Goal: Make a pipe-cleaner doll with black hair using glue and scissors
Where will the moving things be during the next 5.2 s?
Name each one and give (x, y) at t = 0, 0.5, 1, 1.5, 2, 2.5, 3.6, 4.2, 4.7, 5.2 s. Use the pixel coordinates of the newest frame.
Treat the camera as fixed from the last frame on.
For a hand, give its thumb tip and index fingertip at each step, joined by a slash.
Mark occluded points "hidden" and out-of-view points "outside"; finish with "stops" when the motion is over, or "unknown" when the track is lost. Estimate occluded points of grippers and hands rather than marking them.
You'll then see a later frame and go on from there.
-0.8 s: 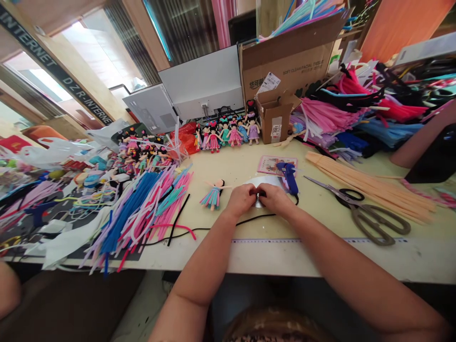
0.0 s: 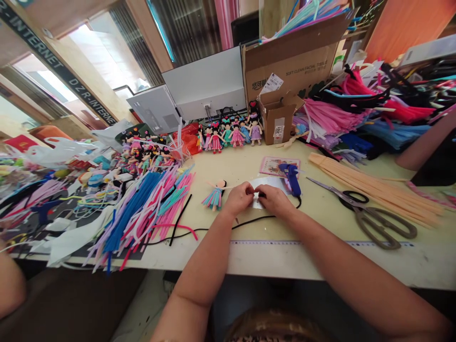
left hand: (250, 196)/(255, 194) (250, 196)/(255, 195) (251, 196)/(255, 196) (262, 194)/(264, 191) (261, 193)/(258, 196) (259, 193)/(261, 200) (260, 190)/(260, 195) (264, 193)/(260, 195) (263, 194)/(264, 192) (258, 190)/(258, 192)
right hand: (262, 198)/(254, 194) (260, 195)/(255, 198) (262, 196)/(258, 199) (260, 190)/(262, 188) (261, 192)/(262, 191) (260, 186)/(260, 189) (262, 181)/(266, 184) (261, 190)/(261, 193) (259, 193)/(261, 196) (258, 189)/(257, 198)

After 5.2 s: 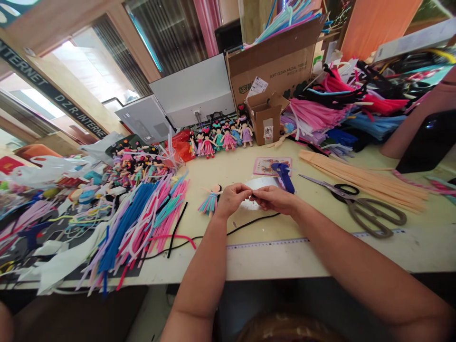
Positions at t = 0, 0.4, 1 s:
right hand: (251, 191)/(252, 200) (253, 188)/(256, 195) (266, 118)/(268, 129)

